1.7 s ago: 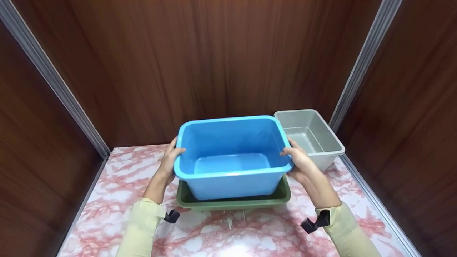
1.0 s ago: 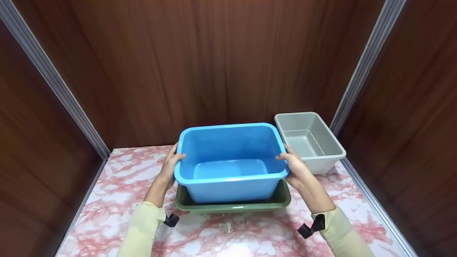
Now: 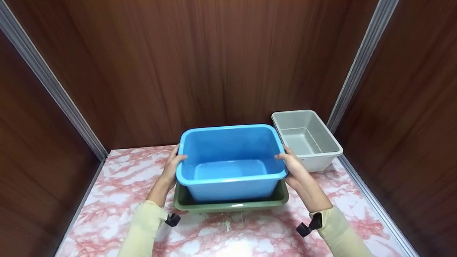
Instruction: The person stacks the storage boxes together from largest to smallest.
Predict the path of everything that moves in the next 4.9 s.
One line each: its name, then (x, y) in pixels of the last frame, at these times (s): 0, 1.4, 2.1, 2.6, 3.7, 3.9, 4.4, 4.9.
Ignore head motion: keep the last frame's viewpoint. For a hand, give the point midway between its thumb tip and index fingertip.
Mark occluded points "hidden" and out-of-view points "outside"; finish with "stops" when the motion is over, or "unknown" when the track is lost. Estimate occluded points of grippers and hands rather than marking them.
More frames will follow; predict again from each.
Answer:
left hand: (188, 147) (191, 152) (193, 154) (194, 154) (193, 157) (192, 157) (191, 159) (189, 163)
right hand: (281, 148) (281, 155) (281, 158) (281, 157) (279, 160) (279, 162) stops

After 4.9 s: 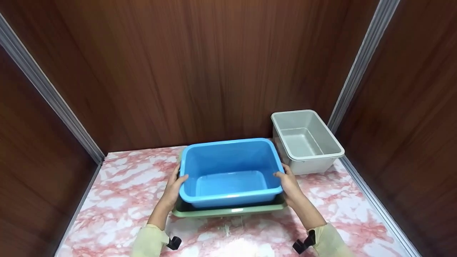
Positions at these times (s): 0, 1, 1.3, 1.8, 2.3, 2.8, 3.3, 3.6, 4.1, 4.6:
left hand: (188, 166) (187, 166) (186, 168) (188, 168) (189, 169) (191, 171) (191, 175) stops
right hand: (279, 167) (281, 165) (282, 165) (293, 166) (307, 167) (312, 159) (307, 158) stops

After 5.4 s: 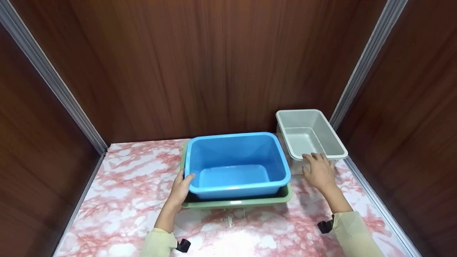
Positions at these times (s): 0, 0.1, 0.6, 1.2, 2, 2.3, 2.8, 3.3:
right hand: (307, 157) (308, 158) (308, 159) (308, 162) (310, 166) stops

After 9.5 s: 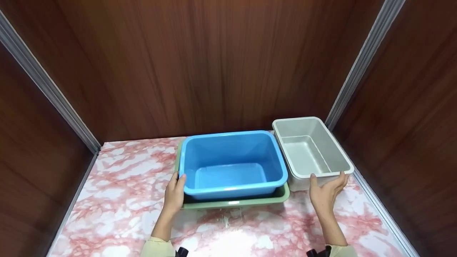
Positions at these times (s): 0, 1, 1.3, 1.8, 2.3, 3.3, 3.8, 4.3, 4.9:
grey plastic storage box: (311, 152) (311, 153) (312, 152) (312, 154) (313, 155) (313, 159) (314, 161) stops
right hand: (331, 171) (331, 172) (333, 172) (333, 174) (320, 169) (316, 181) (317, 182) (316, 185) (317, 188)

